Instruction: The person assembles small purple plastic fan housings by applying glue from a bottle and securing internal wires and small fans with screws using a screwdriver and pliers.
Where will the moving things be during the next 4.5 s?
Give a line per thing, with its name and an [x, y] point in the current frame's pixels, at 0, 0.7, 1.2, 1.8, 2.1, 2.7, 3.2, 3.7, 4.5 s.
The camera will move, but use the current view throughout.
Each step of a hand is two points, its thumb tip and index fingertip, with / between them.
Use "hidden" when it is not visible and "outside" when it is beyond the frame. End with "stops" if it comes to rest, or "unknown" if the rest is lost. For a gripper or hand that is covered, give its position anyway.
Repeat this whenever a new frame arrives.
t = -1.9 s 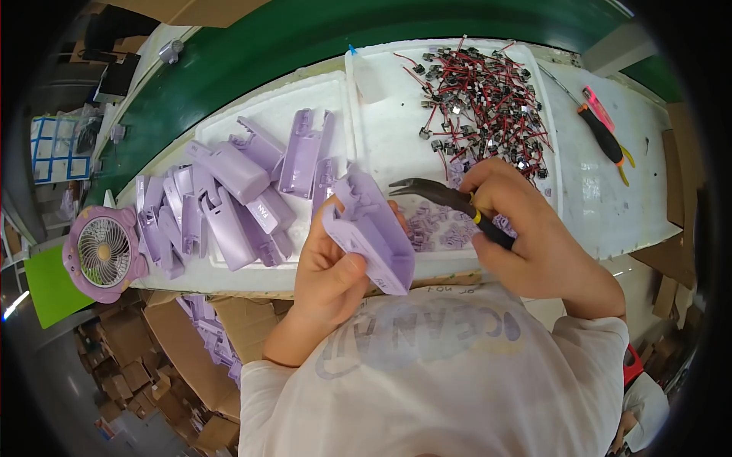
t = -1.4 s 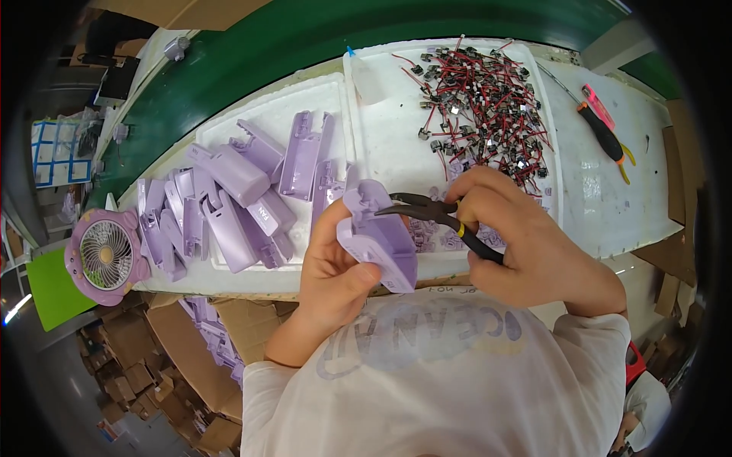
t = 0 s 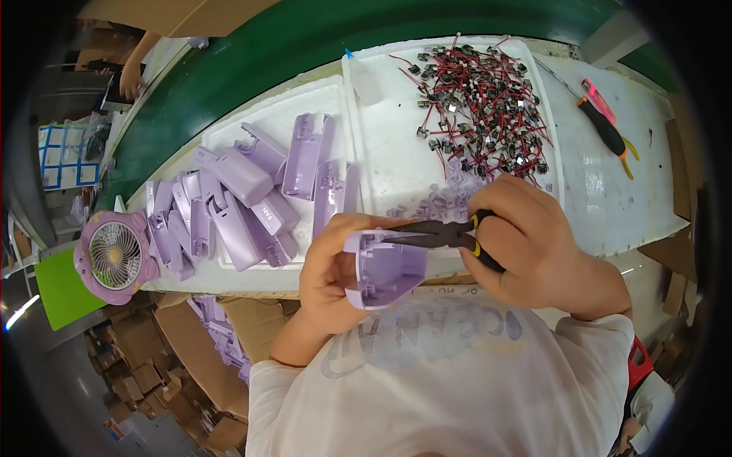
purple plastic fan housing: [384, 268] [382, 260] [387, 260] [385, 260] [383, 258] [385, 252] [389, 256] [391, 279] [383, 310]
black-handled pliers: [451, 234] [451, 227] [454, 226] [454, 226] [452, 225] [531, 162] [587, 153] stops
left hand: [405, 298]/[366, 219] [398, 304]/[366, 221] [402, 310]/[372, 221] [401, 304]/[373, 218] [401, 300]/[373, 217] [370, 282]/[381, 199] [347, 246]/[397, 222] [360, 285]/[391, 269] [370, 326]/[374, 259]
right hand: [476, 254]/[486, 238] [465, 260]/[489, 247] [465, 250]/[499, 240] [468, 244]/[501, 239] [470, 242]/[491, 233] [517, 189]/[540, 188] [471, 160]/[458, 150] [446, 134]/[440, 132] [406, 279]/[394, 262]

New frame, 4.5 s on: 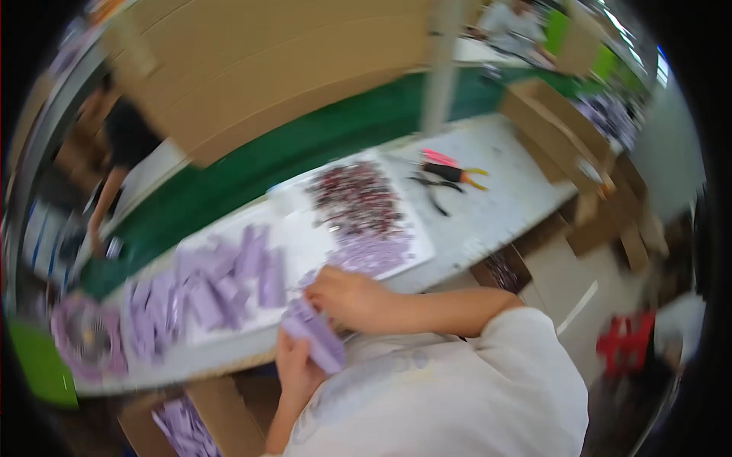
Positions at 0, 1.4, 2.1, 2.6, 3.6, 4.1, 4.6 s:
purple plastic fan housing: [313, 334] [284, 290] [287, 284] [281, 265] [297, 147] stops
purple plastic fan housing: [252, 251] [252, 251] [252, 251] [252, 251] [235, 265] [313, 301] [310, 296]
left hand: [303, 338]/[301, 302] [271, 286]/[306, 281] [264, 278]/[294, 269] [269, 267]/[297, 256] [238, 253]/[213, 237] [272, 272]/[306, 267] [292, 284]/[304, 271]
right hand: [325, 311]/[312, 297] [300, 267]/[293, 259] [292, 268]/[279, 258] [321, 294]/[306, 282] [361, 194]/[360, 188] [328, 228]/[322, 223] [382, 190]/[378, 179]

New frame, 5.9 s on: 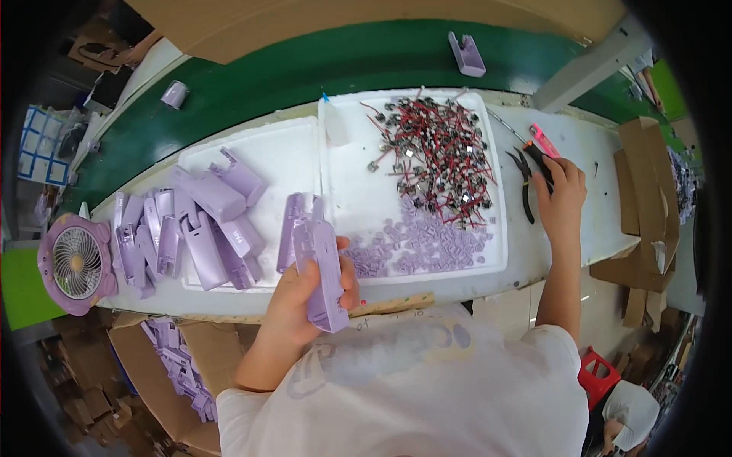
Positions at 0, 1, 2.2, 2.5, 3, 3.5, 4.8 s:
purple plastic fan housing: [320, 274] [291, 270] [290, 286] [299, 283] [297, 283] [295, 280] [272, 321]
black and orange screwdriver: [535, 154] [415, 257] [403, 304] [411, 296] [409, 294] [407, 288] [452, 312]
left hand: [295, 253]/[341, 239] [276, 260]/[311, 267] [306, 291]/[308, 279] [324, 297]/[325, 286] [314, 288]/[314, 281] [319, 293]/[315, 283] [263, 316]/[273, 292]
right hand: [535, 176]/[545, 159] [454, 270]/[438, 245] [416, 303]/[393, 278] [431, 296]/[410, 276] [429, 306]/[408, 274] [429, 305]/[407, 271] [479, 318]/[454, 285]

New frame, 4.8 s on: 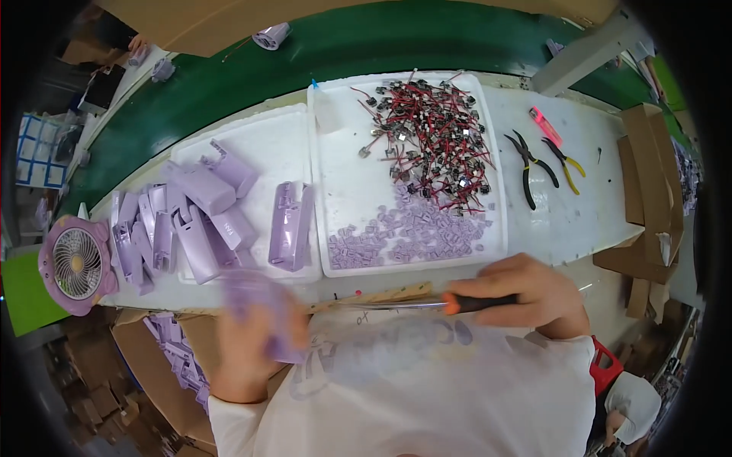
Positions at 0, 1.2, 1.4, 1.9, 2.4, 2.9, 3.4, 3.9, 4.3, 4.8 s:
purple plastic fan housing: [265, 311] [332, 273] [337, 275] [336, 271] [342, 277] [357, 282] [357, 292] [364, 268] [341, 273] [341, 276]
black-handled pliers: [531, 163] [531, 163] [531, 163] [531, 163] [531, 163] [531, 163] [531, 163] [531, 163] [530, 155] [546, 145]
black and orange screwdriver: [453, 303] [508, 135] stops
small purple plastic button: hidden [386, 205] [364, 229] [363, 229] [382, 241] [352, 268] hidden hidden hidden hidden
left hand: [255, 306]/[267, 280] [317, 283]/[335, 229] [319, 278]/[344, 227] [308, 274]/[343, 225] [331, 289]/[348, 232] [378, 322]/[351, 254] [377, 317]/[345, 263] [372, 282]/[356, 235] [329, 269]/[342, 233] [322, 281]/[343, 234]
right hand: [482, 310]/[455, 275] [398, 207]/[391, 202] [383, 230]/[370, 223] [390, 242]/[373, 230] [413, 254]/[392, 234] [369, 279]/[370, 264] [360, 276]/[361, 259] [369, 239]/[362, 225] [532, 174]/[544, 158] [544, 168]/[554, 148]

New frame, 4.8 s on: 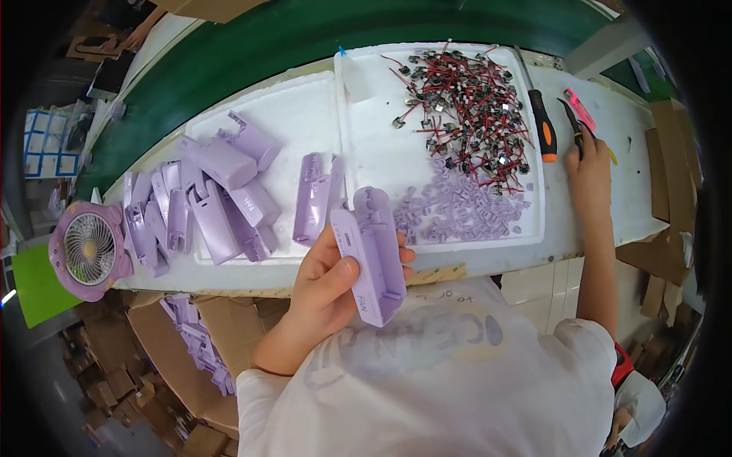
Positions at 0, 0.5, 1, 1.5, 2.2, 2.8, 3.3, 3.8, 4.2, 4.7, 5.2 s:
purple plastic fan housing: [371, 256] [362, 258] [369, 256] [364, 260] [370, 275] [374, 279] [374, 273] [366, 268] [362, 273] [364, 267] [366, 268]
black-handled pliers: [575, 126] [539, 143] [560, 147] [563, 138] [464, 245] [443, 253] [437, 242] [426, 236] stops
yellow-handled cutters: [611, 154] [611, 154] [597, 146] [582, 142] [587, 158] stops
left hand: [351, 262]/[372, 210] [358, 292]/[350, 217] [359, 283]/[356, 213] [350, 281]/[351, 216] [373, 325]/[366, 237] [386, 327]/[366, 243] [387, 319]/[360, 239] [383, 317]/[348, 236] [384, 316]/[340, 236] [379, 319]/[345, 230] [384, 320]/[349, 234]
right hand: [573, 149]/[583, 129] [535, 175]/[543, 136] [594, 148]/[603, 140] [555, 169]/[576, 153] [490, 291]/[495, 264] [489, 286]/[485, 264] [475, 266]/[472, 249] [450, 258]/[458, 244] [449, 273]/[454, 253] [454, 262]/[466, 250] [454, 262]/[466, 252]

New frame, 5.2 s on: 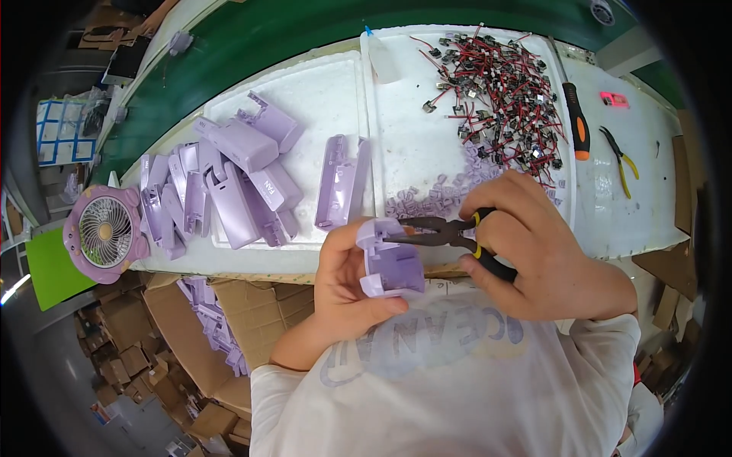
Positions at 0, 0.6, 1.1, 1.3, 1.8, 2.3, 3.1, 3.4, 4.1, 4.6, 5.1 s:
purple plastic fan housing: [390, 259] [389, 278] [393, 282] [394, 283] [392, 272] [387, 264] [385, 267] [382, 257] [387, 267] [392, 248] [395, 254]
black-handled pliers: [451, 232] [450, 242] [458, 246] [458, 246] [454, 236] [452, 229] [444, 236] [440, 233] [448, 233] [449, 217] [597, 122]
left hand: [406, 315]/[374, 223] [410, 324]/[370, 237] [412, 329]/[390, 235] [412, 326]/[388, 233] [411, 317]/[379, 233] [412, 313]/[370, 226] [410, 312]/[359, 228] [399, 311]/[352, 227] [404, 314]/[379, 220] [400, 292]/[385, 208] [354, 227]/[405, 198]
right hand: [482, 258]/[496, 249] [489, 252]/[477, 220] [506, 249]/[461, 208] [503, 249]/[460, 209] [491, 239]/[457, 206] [494, 243]/[453, 186] [486, 254]/[442, 200] [480, 251]/[440, 205] [492, 240]/[446, 194] [493, 233]/[453, 188] [591, 141]/[597, 111]

